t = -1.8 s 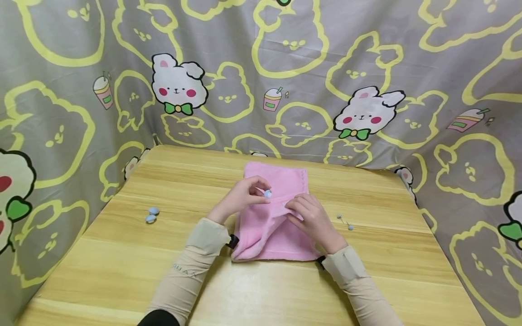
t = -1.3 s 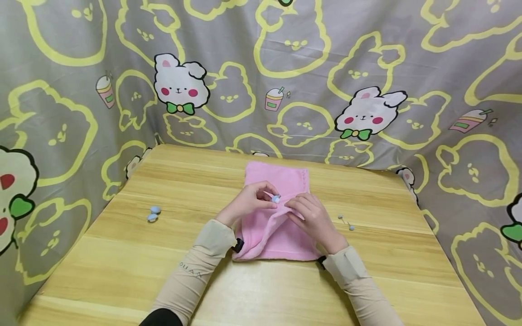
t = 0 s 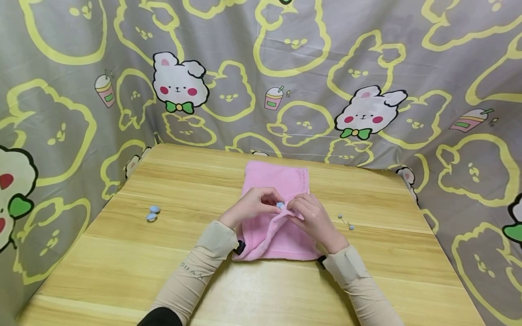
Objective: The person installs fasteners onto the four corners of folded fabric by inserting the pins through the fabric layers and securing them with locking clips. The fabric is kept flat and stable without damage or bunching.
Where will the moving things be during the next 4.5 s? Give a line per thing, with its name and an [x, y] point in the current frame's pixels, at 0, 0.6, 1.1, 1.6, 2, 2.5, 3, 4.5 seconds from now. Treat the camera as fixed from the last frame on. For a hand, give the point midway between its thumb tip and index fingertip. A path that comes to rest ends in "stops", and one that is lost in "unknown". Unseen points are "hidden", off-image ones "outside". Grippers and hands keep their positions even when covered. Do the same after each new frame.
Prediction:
round blue locking clip: [280, 206] [270, 196] hidden hidden hidden hidden hidden hidden
blue-headed pin: [340, 217] [340, 217] [340, 217] [340, 217] [340, 217] [340, 217] hidden [344, 202]
left hand: [283, 208] [272, 198] [254, 196] [253, 194] [262, 185] [295, 211] [308, 232] [301, 233]
right hand: [287, 214] [293, 206] [322, 190] [349, 185] [351, 188] [342, 213] [343, 218] [345, 202]

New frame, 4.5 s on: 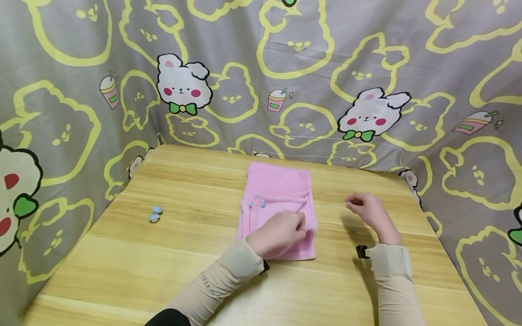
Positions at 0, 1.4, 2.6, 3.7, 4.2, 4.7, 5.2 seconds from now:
round blue locking clip: [157, 210] [157, 210] [157, 210] [157, 210] [157, 210] [163, 196] [169, 183]
blue-headed pin: [347, 204] [298, 209] hidden hidden hidden hidden hidden
left hand: [304, 234] [290, 204] [293, 212] [177, 189] [160, 205] [158, 210] [172, 181]
right hand: [348, 204] [301, 212] [298, 216] stops

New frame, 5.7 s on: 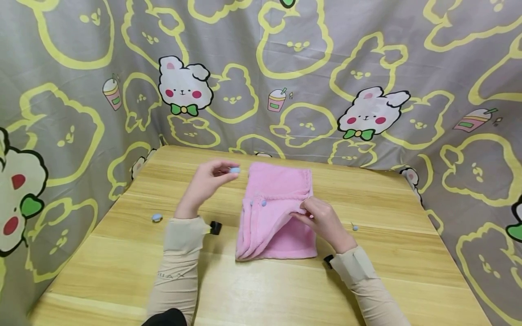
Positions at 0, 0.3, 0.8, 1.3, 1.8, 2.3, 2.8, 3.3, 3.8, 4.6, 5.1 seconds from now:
round blue locking clip: [234, 170] [269, 181] [293, 195] [297, 198] [298, 200] [293, 197] [279, 217] [280, 217] [276, 212] [269, 206] [270, 206]
left hand: [238, 171] [273, 181] [293, 193] [296, 196] [299, 199] [292, 195] [273, 189] [283, 222] [278, 218] [270, 199] [275, 189]
right hand: [299, 216] [298, 216] [297, 216] [297, 215] [299, 213] [300, 211] [322, 198] [324, 197] [332, 194] [354, 198] [355, 216]

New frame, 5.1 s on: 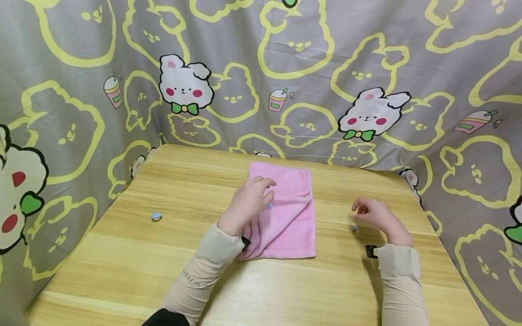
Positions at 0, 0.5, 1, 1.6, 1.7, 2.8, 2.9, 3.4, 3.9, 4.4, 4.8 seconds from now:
pink folded fabric: [278, 214] [278, 214] [278, 214] [277, 212] [277, 212] [278, 203] [278, 203] [278, 201] [278, 197] [278, 197] [278, 208]
blue-headed pin: [355, 228] [355, 228] [354, 228] [353, 220] [351, 215] [306, 218] [305, 218] [301, 214] hidden hidden hidden
left hand: [275, 189] [313, 236] [315, 256] [311, 242] [311, 233] [291, 202] [292, 203] [297, 206] [301, 210] [302, 212] [284, 201]
right hand: [354, 216] [357, 233] [356, 233] [353, 222] [350, 216] [306, 220] [304, 220] [301, 215] [299, 211] stops

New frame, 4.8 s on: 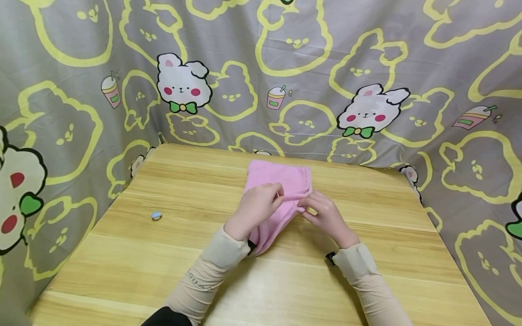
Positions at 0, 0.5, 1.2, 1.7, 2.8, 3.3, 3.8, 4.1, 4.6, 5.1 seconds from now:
round blue locking clip: [157, 216] [157, 216] [157, 216] [156, 215] hidden [260, 187] [289, 196] stops
left hand: [283, 199] [241, 180] [157, 205] [156, 215] [213, 173] [262, 182] [291, 193] [293, 193] [295, 195] [296, 198]

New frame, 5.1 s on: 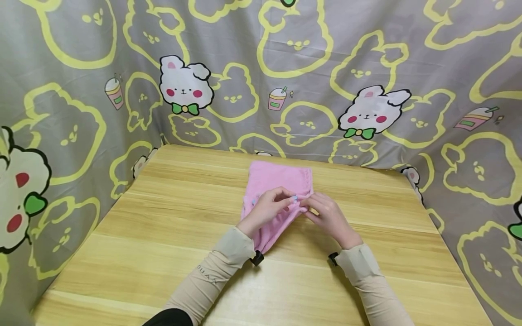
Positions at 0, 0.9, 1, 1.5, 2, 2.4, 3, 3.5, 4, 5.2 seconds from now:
round blue locking clip: [294, 198] [291, 201] [290, 201] [285, 205] [283, 213] stops
left hand: [297, 199] [293, 201] [292, 201] [288, 207] [282, 205] [273, 196] [289, 218] [309, 232] [316, 244] [213, 170]
right hand: [301, 211] [301, 210] [301, 211] [299, 213] [309, 206] [318, 200] [324, 197] [345, 191] [353, 191] [279, 196]

